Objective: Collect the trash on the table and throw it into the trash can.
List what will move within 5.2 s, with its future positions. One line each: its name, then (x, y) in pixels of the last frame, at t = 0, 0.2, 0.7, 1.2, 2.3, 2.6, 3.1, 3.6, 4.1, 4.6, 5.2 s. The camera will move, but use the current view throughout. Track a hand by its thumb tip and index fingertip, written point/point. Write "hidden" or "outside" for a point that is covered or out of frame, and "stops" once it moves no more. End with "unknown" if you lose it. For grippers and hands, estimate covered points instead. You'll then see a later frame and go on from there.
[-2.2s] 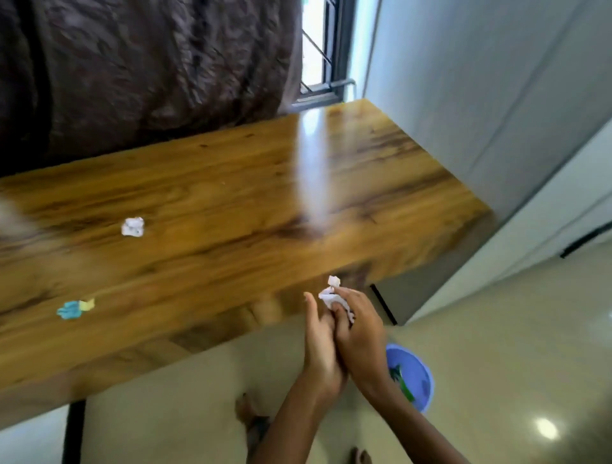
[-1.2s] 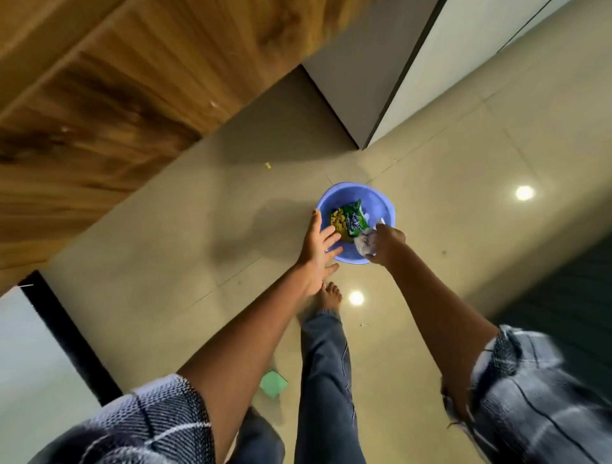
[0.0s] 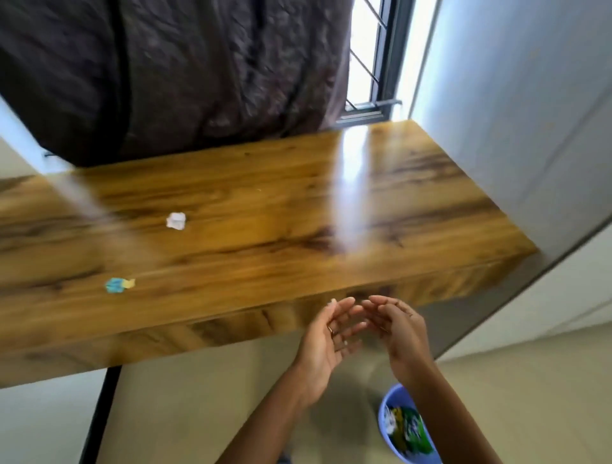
small crumpled white paper: (176, 221) (176, 221) (176, 221) (176, 221) (151, 244) (149, 244) (152, 246) (209, 253) (258, 277) (371, 370) (477, 423)
crumpled blue and yellow paper scrap: (119, 285) (119, 285) (119, 285) (102, 247) (149, 251) (150, 252) (154, 254) (212, 263) (264, 287) hidden hidden
left hand: (335, 303)/(357, 303) (244, 270)/(264, 264) (34, 287)/(57, 273) (93, 247)/(113, 242) (135, 226)/(148, 224) (135, 228)/(146, 226) (138, 229)/(151, 228) (198, 235)/(209, 234) (255, 259)/(266, 259) (379, 346)/(400, 347) (439, 382)/(449, 399)
right hand: (379, 312)/(370, 301) (302, 279)/(290, 271) (113, 286)/(105, 266) (94, 248)/(90, 237) (156, 211)/(156, 208) (232, 203)/(253, 192) (230, 207)/(243, 205) (231, 279)/(236, 272) (287, 316)/(289, 323) (388, 362)/(376, 338) (470, 422)/(467, 412)

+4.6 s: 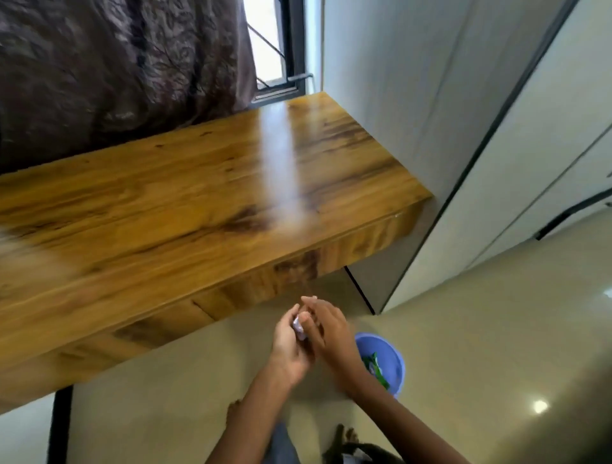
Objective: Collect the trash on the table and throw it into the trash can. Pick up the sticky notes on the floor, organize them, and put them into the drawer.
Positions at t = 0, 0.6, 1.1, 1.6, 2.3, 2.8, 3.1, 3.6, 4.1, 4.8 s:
small crumpled white paper: (298, 328) (406, 350) (391, 342) hidden hidden hidden hidden hidden hidden hidden
left hand: (303, 306)/(320, 302) (369, 325)/(381, 337) (359, 332)/(366, 341) (352, 333)/(360, 340) outside/(258, 461) outside outside outside outside outside
right hand: (303, 316)/(298, 299) (399, 351)/(397, 344) (401, 357)/(406, 353) (402, 355)/(395, 350) (340, 430)/(333, 429) outside outside outside outside outside

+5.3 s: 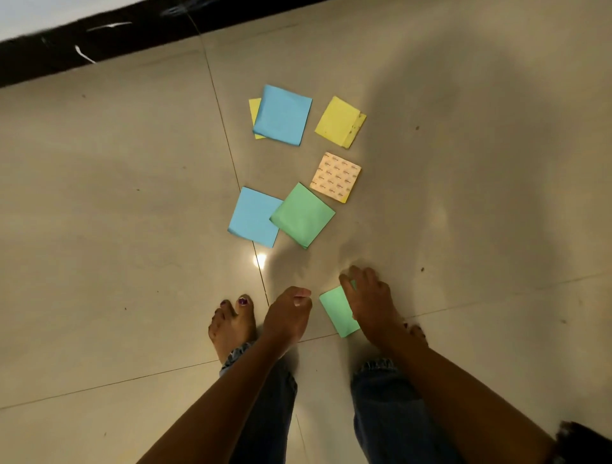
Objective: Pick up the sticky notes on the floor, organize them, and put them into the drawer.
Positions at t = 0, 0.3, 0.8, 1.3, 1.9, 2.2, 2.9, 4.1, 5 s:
green sticky note pad: (340, 310) (347, 316) (347, 328) (315, 320) (235, 234) (246, 233) (279, 184) (258, 174) (298, 181)
green sticky note pad: (302, 215) (302, 215) (302, 215) (302, 215) (298, 206) (302, 195) (286, 211) (287, 209) (293, 210)
sticky note pad with patterned backing: (336, 177) (336, 177) (336, 177) (336, 177) (336, 177) (336, 177) (325, 175) (268, 200) (280, 213)
blue sticky note pad: (283, 115) (283, 115) (283, 115) (283, 115) (283, 115) (283, 115) (283, 115) (278, 111) (268, 180)
left hand: (307, 296)/(309, 291) (304, 298)/(308, 291) (305, 301)/(307, 292) (322, 312)/(306, 282) (226, 237)/(224, 234) (235, 234)/(231, 231) (271, 209)/(269, 203) (262, 196)/(258, 191) (267, 187)/(261, 184)
right hand: (365, 333)/(356, 296) (366, 311)/(361, 292) (366, 337)/(358, 310) (320, 313)/(314, 305) (299, 235)/(295, 208) (309, 219)/(293, 200) (316, 189)/(330, 152) (289, 133)/(281, 107) (317, 134)/(312, 111)

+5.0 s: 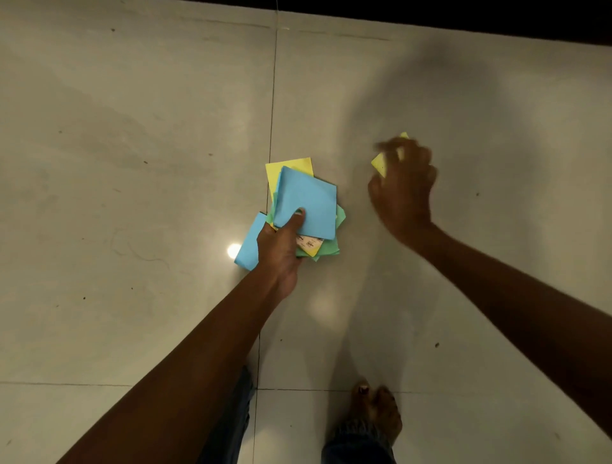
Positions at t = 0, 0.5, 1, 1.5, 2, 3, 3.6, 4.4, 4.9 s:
green sticky note pad: (340, 215) (346, 214) (287, 203) (254, 200) (263, 194) (301, 169) hidden hidden hidden
green sticky note pad: (327, 248) (332, 248) (273, 240) (245, 240) (225, 244) (195, 304) hidden hidden hidden
sticky note pad with patterned backing: (309, 244) (310, 246) (254, 243) (229, 245) hidden hidden hidden hidden hidden
blue sticky note pad: (306, 203) (310, 202) (242, 177) (205, 182) (224, 166) (186, 118) hidden hidden hidden
yellow sticky note pad with printed strip: (387, 158) (393, 155) (250, 208) (220, 212) (216, 193) (181, 187) hidden hidden hidden
plain yellow sticky note: (285, 168) (285, 168) (285, 168) (290, 192) (234, 214) (225, 240) hidden hidden hidden
blue sticky note pad: (251, 243) (251, 243) (251, 243) (251, 243) (251, 243) (473, 141) hidden hidden hidden
left hand: (306, 213)/(298, 205) (309, 214)/(304, 206) (246, 205)/(247, 199) (215, 210)/(218, 203) (235, 199)/(233, 191) (216, 202)/(213, 178) unknown
right hand: (380, 172)/(382, 144) (389, 161)/(397, 160) (304, 187)/(311, 168) (296, 193)/(315, 174) (259, 188)/(267, 185) (454, 176)/(454, 179) unknown

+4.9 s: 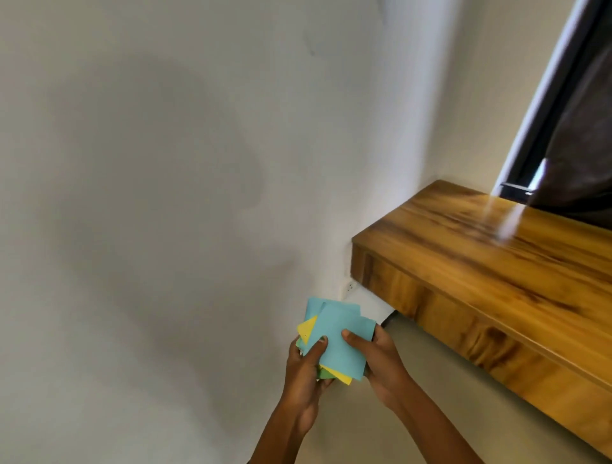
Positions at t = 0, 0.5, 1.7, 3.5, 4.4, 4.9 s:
green sticky note pad: (326, 374) (413, 297) (434, 249) stops
blue sticky note pad: (315, 306) (424, 251) (457, 225) stops
yellow sticky note pad with printed strip: (306, 328) (411, 266) (445, 230) stops
plain yellow sticky note: (339, 375) (433, 298) (445, 233) stops
blue sticky note pad: (341, 341) (440, 280) (459, 246) (459, 246) (459, 246) (452, 242)
left hand: (328, 342)/(319, 329) (416, 281)/(405, 271) (439, 249)/(444, 240) (437, 313)/(454, 294) (439, 273)/(442, 265) (420, 249)/(425, 240)
right hand: (342, 337)/(345, 322) (438, 276)/(447, 273) (466, 274)/(470, 270) outside (500, 292)/(514, 293) (437, 249)/(470, 253)

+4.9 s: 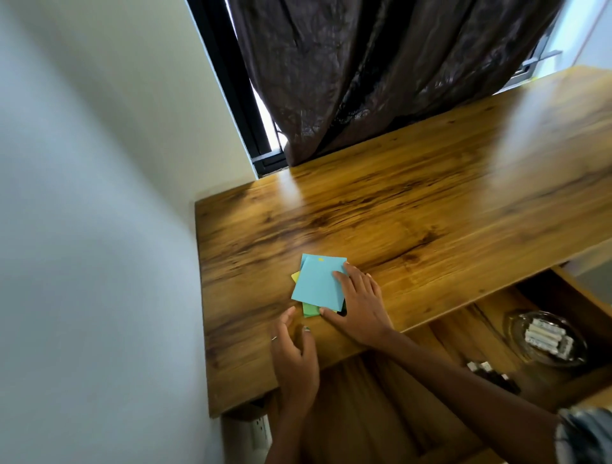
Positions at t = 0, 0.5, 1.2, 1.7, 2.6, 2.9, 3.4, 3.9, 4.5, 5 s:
yellow sticky note pad with printed strip: (295, 276) (295, 276) (295, 276) (295, 276) (295, 276) (313, 290) (326, 261) (365, 289) stops
plain yellow sticky note: (327, 298) (327, 298) (327, 298) (318, 298) (367, 283) (370, 302) (370, 302) (370, 302) (370, 302) hidden
blue sticky note pad: (320, 282) (327, 271) (286, 327) (284, 325) stops
left hand: (304, 327)/(293, 307) (299, 321)/(301, 310) (283, 329)/(286, 319) (282, 322)/(285, 315) (281, 323)/(281, 314) (281, 334)/(283, 316) (280, 337)/(283, 315) (279, 332)/(283, 314) (270, 325)/(282, 311) (256, 321)/(280, 308)
right hand: (320, 307)/(336, 269) (340, 292)/(335, 273) (308, 329)/(303, 324) (325, 298)/(324, 279) (362, 285)/(372, 259) (323, 292)/(326, 263) (345, 262)/(344, 245) (326, 289)/(326, 264) (322, 273)/(320, 254) (327, 244)/(322, 225)

